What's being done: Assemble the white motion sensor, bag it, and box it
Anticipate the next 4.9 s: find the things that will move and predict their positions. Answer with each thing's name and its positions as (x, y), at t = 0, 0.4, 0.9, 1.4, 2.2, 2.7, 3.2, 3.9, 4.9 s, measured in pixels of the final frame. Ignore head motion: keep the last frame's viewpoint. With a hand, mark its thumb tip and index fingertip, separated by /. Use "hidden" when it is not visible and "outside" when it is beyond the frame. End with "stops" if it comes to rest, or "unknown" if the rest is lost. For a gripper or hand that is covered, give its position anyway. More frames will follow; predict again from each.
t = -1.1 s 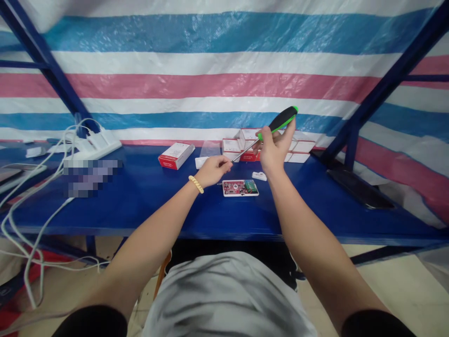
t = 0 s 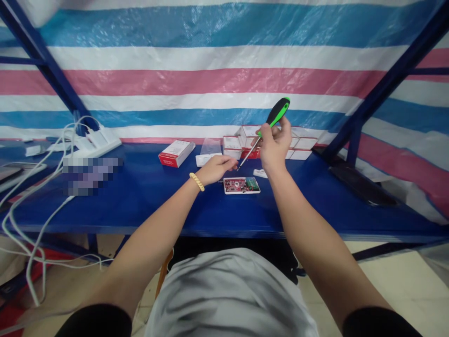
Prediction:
green and black screwdriver: (268, 126) (253, 133) (245, 138) (244, 141) (240, 145) (241, 145) (239, 147) stops
left hand: (236, 160)/(237, 167) (230, 194)/(234, 177) (231, 195)/(233, 184) (231, 195)/(233, 184) (243, 171)/(235, 173) (241, 171)/(235, 173) (241, 170)/(234, 174) (238, 170)/(237, 172) (236, 173)/(239, 174)
right hand: (265, 125)/(272, 107) (247, 134)/(255, 115) (238, 140)/(247, 123) (234, 141)/(245, 126) (230, 146)/(245, 130) (231, 146)/(246, 126) (239, 143)/(245, 119) (242, 137)/(239, 123) (243, 138)/(241, 127)

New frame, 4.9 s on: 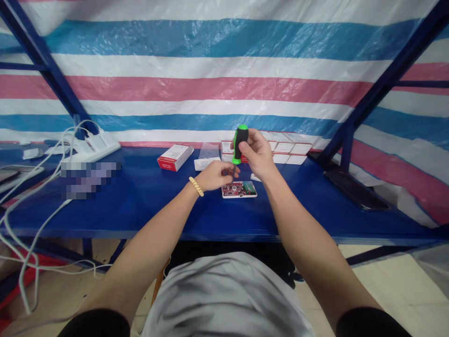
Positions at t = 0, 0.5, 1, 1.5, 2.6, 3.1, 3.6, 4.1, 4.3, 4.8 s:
green and black screwdriver: (238, 154) (238, 154) (239, 154) (236, 154) (241, 155) (242, 154) (243, 155) (248, 150) (286, 124) (273, 164)
white sensor cover: (201, 164) (201, 164) (201, 164) (201, 164) (201, 164) (201, 164) (201, 164) (201, 164) (201, 164) (215, 164)
left hand: (234, 177)/(237, 178) (235, 174)/(236, 178) (239, 175)/(234, 177) (232, 200)/(230, 184) (234, 199)/(224, 187) (235, 199)/(225, 186) (234, 198)/(226, 186) (234, 198)/(228, 184) (232, 195)/(230, 180) (215, 170)/(215, 162)
right hand: (240, 144)/(239, 133) (253, 134)/(239, 124) (238, 143)/(243, 127) (243, 140)/(236, 128) (236, 147)/(246, 142) (233, 142)/(248, 135) (239, 145)/(246, 138) (247, 134)/(256, 124) (274, 122)/(279, 108) (266, 169)/(267, 165)

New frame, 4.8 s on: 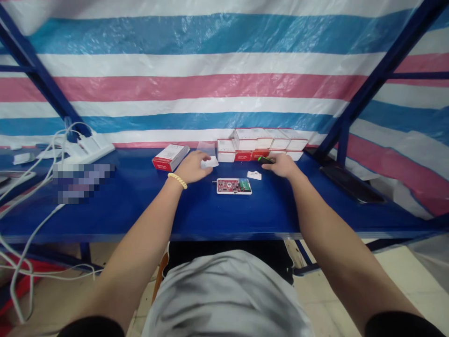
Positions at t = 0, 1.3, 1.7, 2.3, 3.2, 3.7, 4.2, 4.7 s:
green and black screwdriver: (269, 161) (282, 169) stops
white sensor base with red circuit board: (234, 186) (234, 186) (234, 189) (222, 171) (225, 174) (227, 173) (223, 164) (221, 157)
white sensor cover: (209, 163) (234, 169) (232, 178) (234, 164) (230, 165) (230, 164) (225, 159) (222, 153)
left hand: (211, 169)/(211, 161) (218, 158)/(216, 160) (224, 195)/(225, 158) (228, 173)/(223, 152) (231, 170)/(224, 151) (231, 167)/(225, 151) (222, 152)/(215, 145) (208, 141)/(205, 146)
right hand: (262, 166)/(264, 162) (240, 179)/(237, 171) (242, 186)/(235, 177) (236, 181)/(228, 164) (233, 183)/(228, 167) (234, 183)/(226, 170) (229, 174)/(221, 162) (225, 169)/(226, 153)

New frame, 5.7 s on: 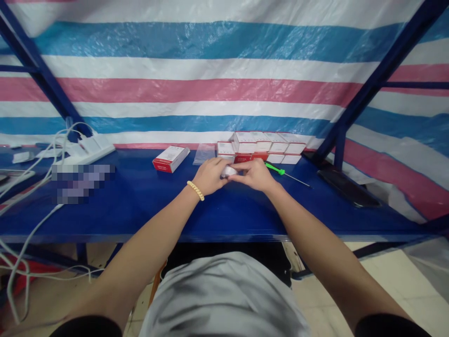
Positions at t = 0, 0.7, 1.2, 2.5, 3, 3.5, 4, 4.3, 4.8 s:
white sensor base with red circuit board: (229, 173) (221, 161) (207, 158) (217, 162) (221, 165) (225, 172) stops
white sensor cover: (230, 170) (221, 158) (207, 154) (217, 161) (221, 163) (225, 170) stops
left hand: (230, 178)/(231, 164) (214, 164)/(214, 154) (211, 159)/(210, 150) (218, 166)/(222, 156) (220, 168)/(225, 159) (227, 174)/(233, 167) (228, 175)/(233, 167) (230, 174)/(233, 166) (229, 176)/(234, 157)
right hand: (230, 176)/(229, 171) (265, 166)/(259, 164) (239, 169)/(238, 161) (243, 169)/(238, 170) (242, 172)/(240, 173) (241, 176)/(237, 174) (233, 170)/(234, 168) (232, 170)/(233, 172) (231, 172)/(233, 173)

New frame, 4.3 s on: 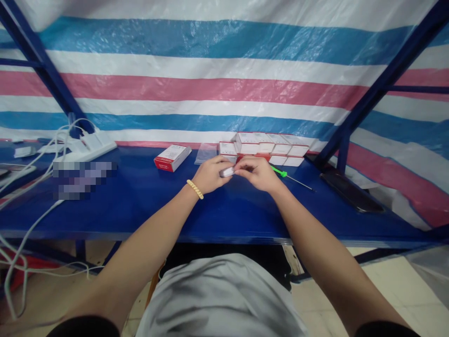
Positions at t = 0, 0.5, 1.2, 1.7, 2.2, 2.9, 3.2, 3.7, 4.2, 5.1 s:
left hand: (231, 175)/(235, 167) (230, 177)/(237, 157) (234, 182)/(239, 155) (236, 179)/(234, 157) (237, 176)/(236, 166) (235, 174)/(232, 162) (234, 176)/(233, 158) (235, 178)/(235, 161) (235, 178)/(235, 161) (241, 181)/(243, 174)

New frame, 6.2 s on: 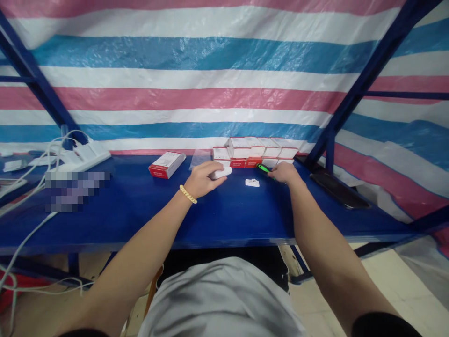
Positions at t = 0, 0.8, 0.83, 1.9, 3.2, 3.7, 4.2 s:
green and black screwdriver: (268, 170) (269, 149) (269, 149) (269, 150) (265, 151) stops
left hand: (226, 176)/(224, 170) (230, 181)/(228, 174) (230, 181)/(228, 174) (228, 179)/(228, 171) (220, 171)/(222, 163) stops
right hand: (268, 173)/(271, 174) (267, 141)/(271, 142) (267, 141)/(271, 142) (265, 140)/(271, 146) (259, 148)/(269, 144) (254, 147)/(277, 134) (256, 145)/(288, 133)

